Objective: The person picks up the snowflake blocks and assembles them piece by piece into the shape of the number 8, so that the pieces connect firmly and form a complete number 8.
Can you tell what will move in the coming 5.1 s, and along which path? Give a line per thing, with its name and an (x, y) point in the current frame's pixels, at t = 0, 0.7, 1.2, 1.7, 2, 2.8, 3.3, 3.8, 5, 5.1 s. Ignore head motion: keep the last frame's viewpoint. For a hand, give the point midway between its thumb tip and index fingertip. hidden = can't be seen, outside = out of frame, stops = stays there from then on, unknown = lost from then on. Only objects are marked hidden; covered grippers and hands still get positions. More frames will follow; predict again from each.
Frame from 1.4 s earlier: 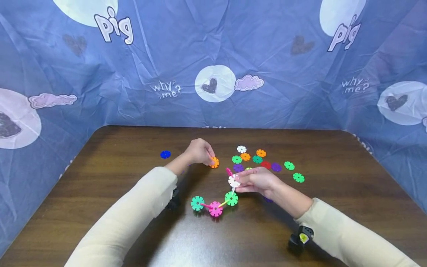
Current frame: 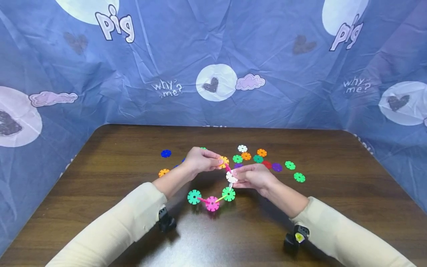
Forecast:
multicolored snowflake block chain: (221, 195) (214, 201) (209, 209) (210, 212) (212, 212) (215, 208) (216, 207) (212, 209) (208, 217) (207, 215)
orange snowflake block: (223, 162) (226, 170) (228, 180) (228, 183) (230, 183) (233, 179) (233, 179) (228, 180) (226, 185) (226, 183)
red snowflake block: hidden hidden hidden (203, 159) (203, 159) (203, 159) (212, 166) (222, 173) (220, 177) (220, 176)
left hand: (220, 160) (221, 168) (223, 177) (224, 181) (223, 176) (201, 158) (211, 164) (219, 170) (212, 168) (206, 162)

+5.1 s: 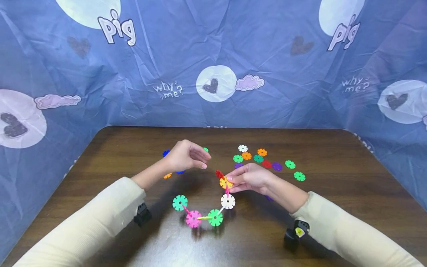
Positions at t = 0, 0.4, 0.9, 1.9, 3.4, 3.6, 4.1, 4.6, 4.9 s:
multicolored snowflake block chain: (208, 214) (206, 211) (209, 209) (213, 213) (203, 202) (200, 201) (208, 216) (203, 215) (208, 215)
orange snowflake block: (226, 182) (225, 181) (227, 179) (227, 181) (226, 178) (225, 181) (229, 187) (229, 192) (237, 195)
red snowflake block: (220, 175) (220, 173) (222, 172) (220, 174) (223, 171) (223, 173) (225, 179) (227, 184) (234, 187)
blue snowflake block: hidden (189, 162) (190, 160) (212, 167) (217, 165) (219, 166) (220, 172) (223, 176) (229, 179)
left hand: (206, 162) (188, 158) (190, 159) (210, 164) (214, 163) (214, 164) (216, 170) (214, 171) (191, 162)
right hand: (224, 178) (224, 177) (225, 175) (224, 176) (226, 174) (226, 176) (222, 169) (222, 170) (227, 174)

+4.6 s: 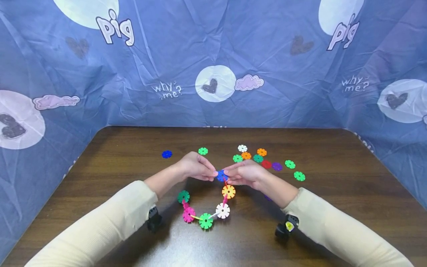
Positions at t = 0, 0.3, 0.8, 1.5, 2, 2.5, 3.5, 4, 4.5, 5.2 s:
multicolored snowflake block chain: (202, 215) (208, 215) (210, 215) (209, 217) (208, 219) (209, 219) (216, 222) stops
orange snowflake block: (229, 192) (236, 195) (239, 197) (237, 198) (235, 198) (235, 197) (237, 193) stops
red snowflake block: (226, 184) (233, 187) stops
blue snowflake block: (222, 177) (229, 179) (231, 181) (229, 181) stops
blue snowflake block: (180, 170) (180, 170) (181, 170) (206, 171) (218, 176) stops
orange snowflake block: (166, 175) (166, 175) (166, 175) (166, 175) (166, 175) (166, 175) (166, 175) (163, 175) (180, 178) (208, 175)
left hand: (214, 172) (190, 162) (181, 168) (204, 168) (215, 174) (219, 174) (177, 172) (165, 174) (180, 175) (207, 172)
right hand: (221, 170) (227, 174) (228, 176) (226, 177) (225, 176) stops

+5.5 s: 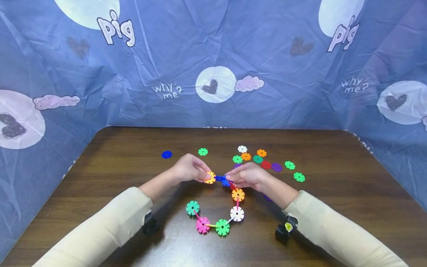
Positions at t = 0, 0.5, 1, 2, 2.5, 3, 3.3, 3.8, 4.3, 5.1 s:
multicolored snowflake block chain: (216, 223) (221, 224) (215, 219) (200, 213) stops
orange snowflake block: (238, 195) (241, 197) (238, 193) (230, 201) stops
orange snowflake block: (210, 177) (213, 181) (215, 173) (216, 173) (217, 173) stops
left hand: (208, 174) (212, 176) (211, 171) (212, 169) (212, 169) (210, 169) (208, 169) (207, 166) (202, 156) (202, 154)
right hand: (224, 174) (225, 175) (227, 172) (220, 167) stops

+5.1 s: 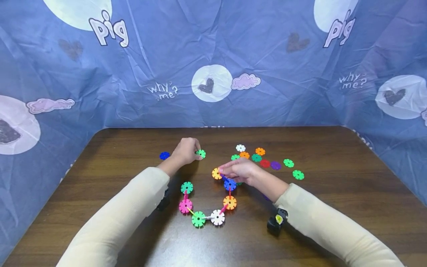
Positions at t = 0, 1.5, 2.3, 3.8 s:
light green snowflake block: (201, 154) (211, 172) stops
blue snowflake block: (165, 156) (165, 156) (167, 154) (199, 168)
left hand: (200, 154) (210, 172) (172, 153) (197, 165)

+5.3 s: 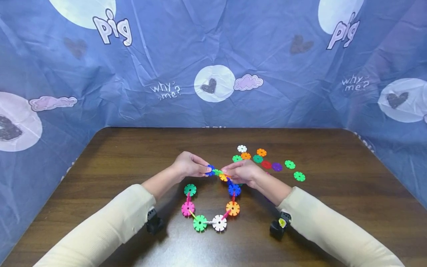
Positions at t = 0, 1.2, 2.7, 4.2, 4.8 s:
multicolored snowflake block chain: (200, 216) (213, 210) (214, 213) stops
orange snowflake block: (233, 208) (242, 226) stops
red snowflake block: (234, 199) (250, 219) stops
blue snowflake block: (234, 190) (257, 214) stops
blue snowflake block: (230, 182) (258, 204) (257, 204) (256, 203) (253, 203)
orange snowflake block: (224, 177) (257, 195) (255, 196) (253, 194) (251, 195)
light green snowflake block: (218, 172) (251, 187) (249, 187) (247, 187) (243, 187)
blue snowflake block: (210, 171) (245, 182) (243, 182) (240, 183) (236, 184)
dark green snowflake block: (239, 183) (239, 183) (235, 179) (231, 183) (228, 184)
left hand: (208, 167) (231, 173) (233, 179) (216, 182) (216, 180)
right hand: (220, 169) (241, 176) (240, 176) (236, 176) (234, 178)

